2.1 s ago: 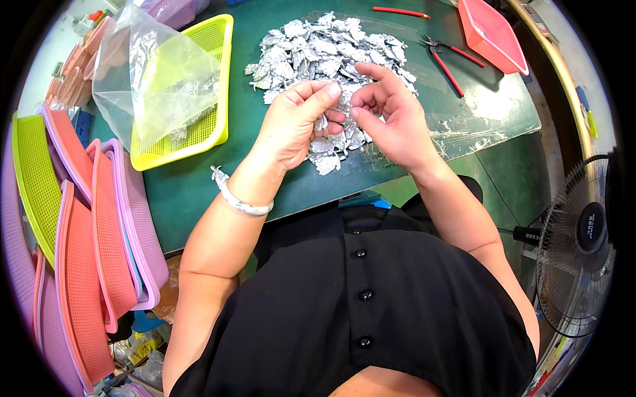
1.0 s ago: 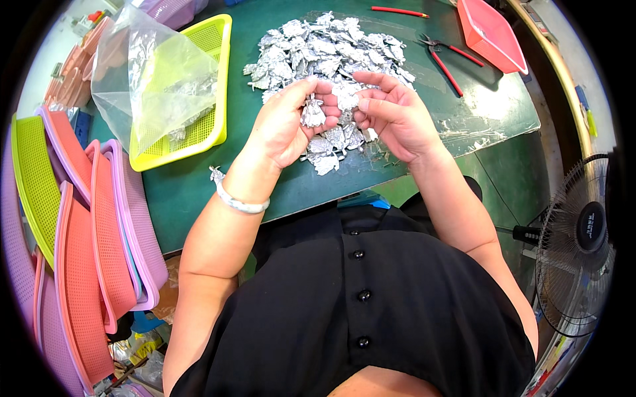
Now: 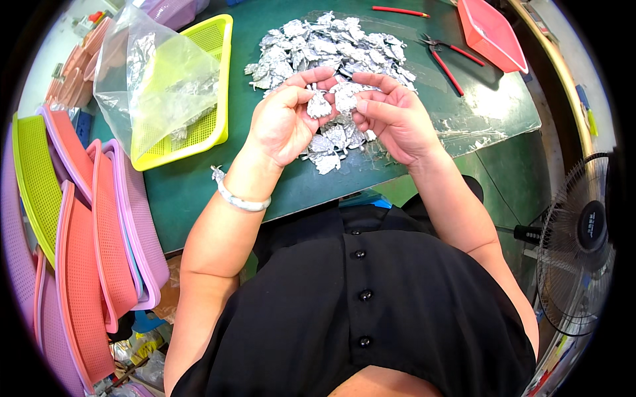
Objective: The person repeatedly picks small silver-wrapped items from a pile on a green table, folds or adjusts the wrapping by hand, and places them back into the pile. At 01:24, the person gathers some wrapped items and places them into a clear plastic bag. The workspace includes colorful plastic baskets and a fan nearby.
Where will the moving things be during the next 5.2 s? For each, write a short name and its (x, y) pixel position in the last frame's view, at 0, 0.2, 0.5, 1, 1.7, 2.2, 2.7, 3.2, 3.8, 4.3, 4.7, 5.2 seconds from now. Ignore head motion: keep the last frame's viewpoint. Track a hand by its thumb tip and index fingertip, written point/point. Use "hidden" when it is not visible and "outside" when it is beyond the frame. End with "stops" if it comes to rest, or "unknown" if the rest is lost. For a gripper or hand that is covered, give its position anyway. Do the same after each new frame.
small silver piece: (318, 105) (318, 105) (318, 106) (318, 116) (311, 97) (311, 98) (313, 99) (317, 102) (321, 105) (324, 124) (319, 118) (318, 118)
small silver piece: (346, 97) (346, 97) (346, 97) (342, 101) (343, 101) (344, 101) (347, 103) (352, 107) (356, 109) (393, 112) (427, 111) (435, 109)
left hand: (309, 91)/(328, 72) (309, 91)/(328, 72) (311, 88)/(328, 72) (331, 94)/(332, 84) (335, 98)/(332, 81) (337, 100)/(334, 80) (339, 102)/(337, 84) (343, 107)/(340, 88) (346, 111)/(344, 94) (333, 100)/(341, 93) (315, 95)/(334, 89) (311, 94)/(332, 88)
right hand: (362, 104)/(355, 81) (362, 103)/(355, 81) (363, 101)/(355, 82) (360, 104)/(352, 85) (350, 117)/(350, 86) (352, 118)/(352, 86) (354, 122)/(354, 89) (358, 126)/(355, 90) (370, 115)/(365, 90) (400, 114)/(397, 92) (433, 115)/(432, 96) (441, 115)/(440, 97)

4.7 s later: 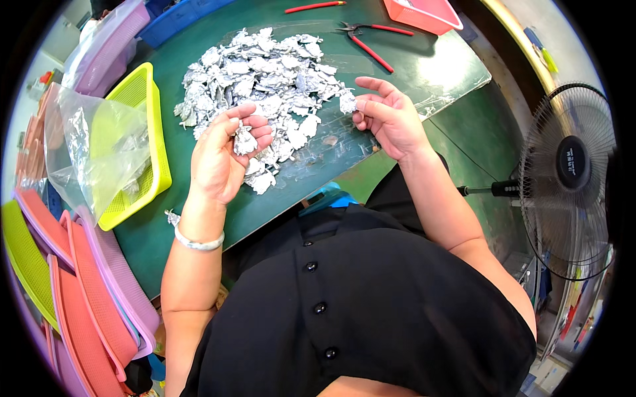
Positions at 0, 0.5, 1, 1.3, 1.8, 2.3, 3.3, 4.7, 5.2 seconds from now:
small silver piece: (244, 141) (244, 141) (243, 141) (240, 137) (227, 139) hidden hidden (246, 145) (227, 171)
small silver piece: (347, 101) (355, 97) (356, 97) (387, 85) (391, 88) stops
small silver piece: hidden hidden hidden hidden hidden (267, 110) (265, 122) (255, 118) (244, 136)
left hand: (234, 120)/(252, 108) (230, 121)/(250, 107) (229, 120)/(249, 107) (224, 118)/(246, 106) (221, 113)/(233, 105) (260, 125)/(267, 117) (254, 121)/(253, 123) (246, 110)/(257, 110) (207, 153)/(225, 135)
right hand: (360, 103)/(357, 83) (369, 100)/(367, 81) (370, 100)/(369, 81) (397, 90)/(399, 72) (329, 119)/(322, 97) (286, 108)/(266, 90) (282, 124)/(272, 104) (269, 135)/(265, 91) (252, 132)/(244, 106)

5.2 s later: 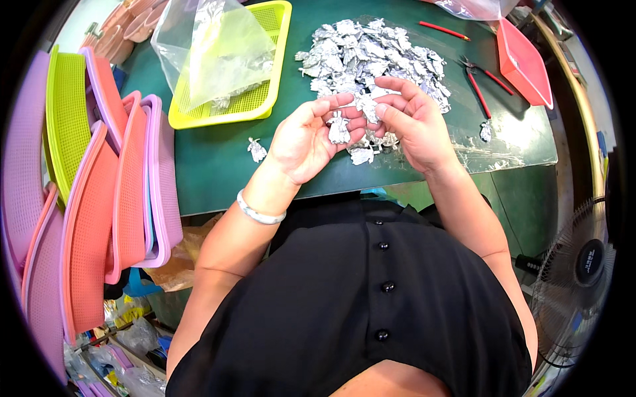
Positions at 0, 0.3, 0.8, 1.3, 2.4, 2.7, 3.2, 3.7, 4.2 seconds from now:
small silver piece: (339, 129) (332, 130) (334, 129) (336, 130) (319, 140) (320, 142) (311, 173) (219, 198) (220, 174)
small silver piece: (368, 108) (364, 111) (357, 116) (350, 125) (361, 117) (357, 120) hidden hidden hidden
left hand: (330, 105)/(350, 98) (326, 125)/(341, 97) (329, 120)/(336, 95) (332, 120)/(343, 96) (294, 94)/(349, 91) (291, 92)/(353, 92) (306, 135)/(326, 123) (212, 167)/(219, 164) (226, 152)/(229, 148)
right hand: (379, 108)/(376, 84) (376, 110)/(372, 88) (365, 118)/(363, 92) (359, 124)/(363, 91) (378, 116)/(381, 82) (374, 119)/(377, 83) (325, 157)/(310, 124) (292, 152)/(278, 135) (296, 152)/(284, 137)

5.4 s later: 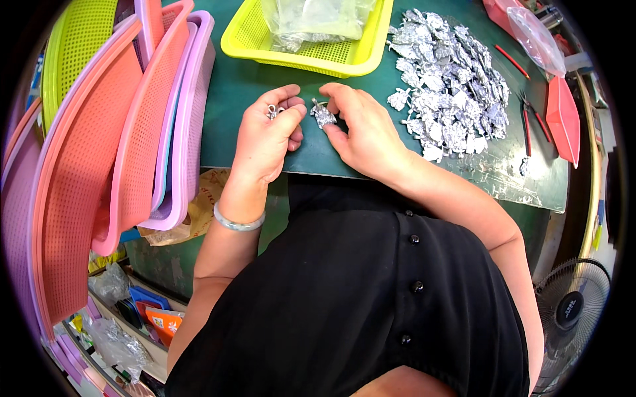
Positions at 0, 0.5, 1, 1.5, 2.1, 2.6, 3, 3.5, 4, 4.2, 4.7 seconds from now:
clear plastic bag: (316, 20) (316, 20) (316, 20) (316, 20) (316, 20) outside outside outside (530, 5) (465, 4) (531, 66)
small silver piece: (273, 112) (293, 108) (317, 107) (327, 106) (334, 116) hidden hidden hidden hidden hidden hidden
small silver piece: (323, 114) (334, 122) (360, 127) (366, 125) hidden hidden hidden hidden hidden hidden hidden
large pile of silver pieces: (450, 83) (450, 83) (450, 83) (450, 83) (450, 83) (450, 83) (450, 83) (450, 83) (450, 83) (450, 83) (469, 68)
small batch of silver pieces: (310, 35) (310, 35) (310, 35) (310, 35) (310, 35) (314, 26) (331, 24) outside (426, 22) (440, 52) (497, 95)
left hand: (303, 104)/(301, 92) (328, 105)/(326, 109) (356, 107)/(350, 112) (363, 105)/(358, 110) (344, 114)/(339, 113) (305, 71)/(288, 51) outside unknown
right hand: (334, 126)/(328, 94) (360, 124)/(354, 97) (379, 137)/(371, 101) unknown

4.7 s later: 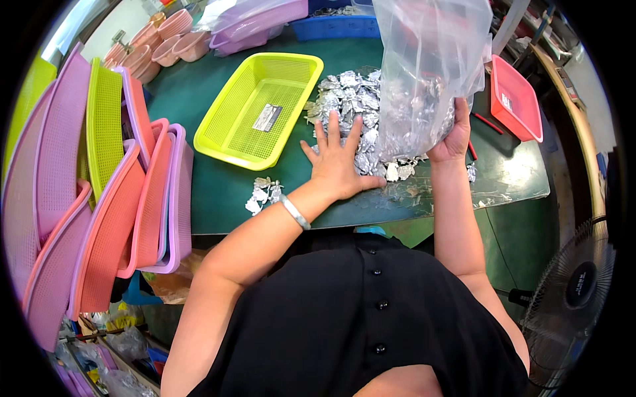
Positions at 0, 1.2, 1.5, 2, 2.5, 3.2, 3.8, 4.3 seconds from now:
clear plastic bag: (427, 74) (366, 120) (375, 142) (380, 142) (346, 109) (377, 110) (419, 108) (388, 60)
small batch of silver pieces: (417, 119) (377, 130) (379, 151) (373, 158) (350, 142) (346, 151) (330, 165) (330, 165)
left hand: (377, 185)/(357, 120) (306, 130)/(313, 123) (303, 128)/(314, 120) (298, 127)/(312, 121) (294, 131)/(300, 123) (315, 142)/(312, 133) (284, 201)/(269, 170) (281, 198)/(267, 188)
right hand: (462, 98)/(440, 77) (391, 73)/(392, 70) (345, 40)/(357, 52) (443, 147)/(440, 139) (349, 49)/(340, 45) (391, 32)/(397, 33) (454, 7)/(443, 7) outside

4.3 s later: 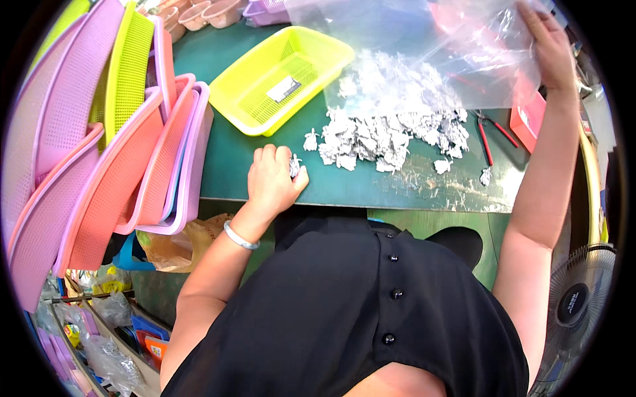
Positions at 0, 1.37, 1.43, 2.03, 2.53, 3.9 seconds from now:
clear plastic bag: (427, 55) (403, 61) (405, 63) (287, 13) (258, 63) (235, 47)
left hand: (300, 171)/(288, 159) (277, 49)/(297, 56) (286, 51)/(306, 60) outside (276, 70)/(266, 57) outside
right hand: (521, 7)/(512, 2) (490, 45)/(480, 41) (492, 48)/(481, 43) outside (380, 80)/(374, 69) outside

